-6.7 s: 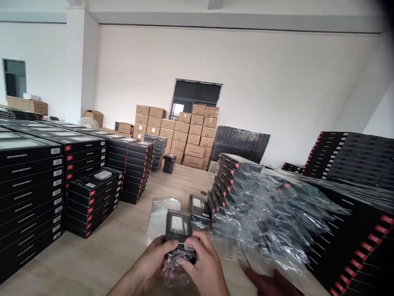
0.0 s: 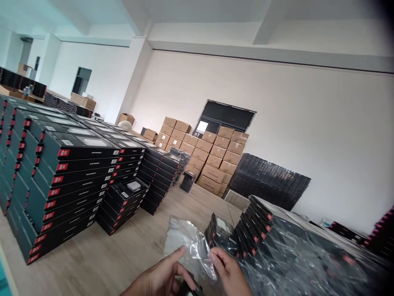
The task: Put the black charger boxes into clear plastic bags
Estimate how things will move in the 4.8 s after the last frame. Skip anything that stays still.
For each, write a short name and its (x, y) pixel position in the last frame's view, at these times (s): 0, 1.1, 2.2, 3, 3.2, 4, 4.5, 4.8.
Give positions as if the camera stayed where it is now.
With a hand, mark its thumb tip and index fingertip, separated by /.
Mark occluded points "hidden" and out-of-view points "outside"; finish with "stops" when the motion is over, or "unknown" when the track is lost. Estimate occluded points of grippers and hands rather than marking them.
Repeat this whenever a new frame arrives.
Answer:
clear plastic bag: (202, 252) outside (191, 279) (193, 280) (204, 277) (197, 282) (194, 273) (197, 280)
right hand: (210, 251)/(211, 263) (207, 282)/(202, 284) (195, 288)/outside (210, 288)/(207, 286) (227, 286)/(224, 283) (206, 286)/(208, 290) (201, 282)/(201, 291) (208, 281)/(205, 283)

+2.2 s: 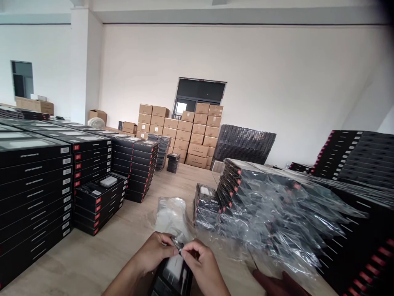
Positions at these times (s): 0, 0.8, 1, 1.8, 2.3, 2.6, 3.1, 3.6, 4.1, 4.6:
black charger box: (173, 274) (170, 275) (176, 272) (174, 277) (170, 269) (171, 273) (185, 288) (172, 283) (173, 280) (171, 270)
clear plastic bag: (179, 243) (181, 243) (191, 238) (185, 244) (182, 237) (184, 242) (183, 256) (184, 250) (184, 249) (181, 243)
left hand: (182, 251)/(176, 253) (173, 251)/(170, 252) (172, 260)/(176, 238) (177, 263)/(173, 240) (174, 252)/(174, 234) (174, 256)/(174, 243) (178, 295)/(190, 249) (172, 283)/(175, 258) (176, 268)/(172, 248) (174, 250)/(178, 235)
right hand: (183, 249)/(182, 256) (197, 244)/(195, 243) (211, 238)/(209, 236) (194, 244)/(196, 246) (189, 243)/(190, 250) (194, 240)/(193, 242) (190, 244)/(193, 250) (197, 244)/(198, 246) (194, 243)/(194, 245) (192, 245)/(185, 243)

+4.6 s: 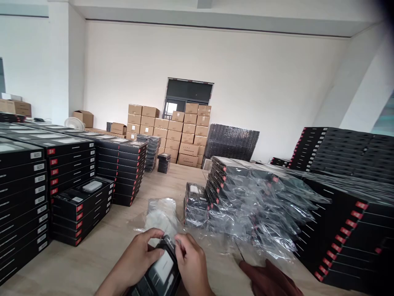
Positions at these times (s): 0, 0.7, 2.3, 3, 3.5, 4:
black charger box: (159, 271) (156, 264) (168, 254) (171, 251) (191, 246) (166, 188)
clear plastic bag: (169, 243) (168, 239) (173, 231) (172, 252) (188, 255) (168, 206)
left hand: (162, 250)/(166, 235) (156, 237)/(162, 228) unknown
right hand: (180, 243)/(174, 242) (184, 243)/(181, 247) (178, 260)/(176, 240) (179, 257)/(177, 235) (202, 224)/(200, 225) (164, 254)/(159, 258)

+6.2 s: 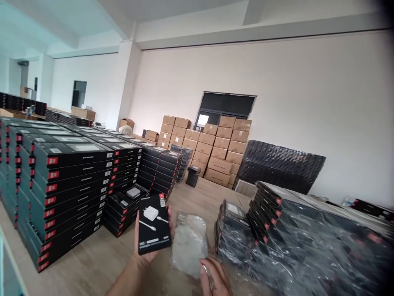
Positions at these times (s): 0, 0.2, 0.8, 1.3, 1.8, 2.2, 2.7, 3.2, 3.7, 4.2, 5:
black charger box: (154, 224) (153, 227) (176, 273) (181, 284) (180, 289) (182, 295) (181, 295) outside outside outside outside
clear plastic bag: (192, 248) (191, 246) (212, 243) (198, 256) (193, 268) (196, 270) (203, 271) (208, 277) (200, 272) (200, 265) (201, 263)
left hand: (142, 209)/(164, 206) (145, 210)/(164, 210) (176, 260)/(181, 241) (193, 261)/(192, 267) (194, 272)/(188, 273) (195, 271)/(191, 274) (193, 273)/(190, 275) (186, 290)/(193, 258) (192, 287)/(187, 260) (192, 282)/(189, 256) (192, 274)/(186, 236)
right hand: (202, 268)/(198, 262) (192, 259)/(192, 258) (218, 228)/(213, 233) (199, 234)/(196, 243) (198, 273)/(196, 278) (203, 268)/(201, 277) (217, 273)/(212, 269) (222, 269)/(218, 269) (214, 274)/(212, 275) (211, 269)/(208, 277) (217, 274)/(207, 267)

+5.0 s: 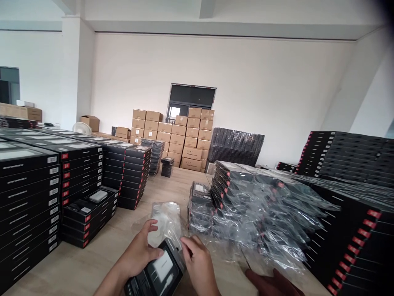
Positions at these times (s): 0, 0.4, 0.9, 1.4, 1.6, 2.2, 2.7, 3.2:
black charger box: (156, 272) (158, 269) (159, 270) (157, 274) (156, 276) (156, 279) (157, 265) (155, 261)
clear plastic bag: (172, 239) (174, 243) (175, 248) (175, 253) (175, 253) (176, 257) (175, 244) (171, 236)
left hand: (163, 251)/(158, 221) (162, 244)/(167, 235) (162, 247)/(167, 237) (162, 253)/(170, 243) (162, 256)/(169, 246) (162, 261)/(171, 251) (161, 243)/(167, 234) (159, 237)/(165, 230)
right hand: (185, 243)/(178, 241) (188, 242)/(187, 244) (187, 252)/(187, 246) (182, 256)/(185, 242) (185, 248)/(185, 247) (188, 248)/(183, 245) (188, 245)/(187, 251) (185, 244)/(184, 250)

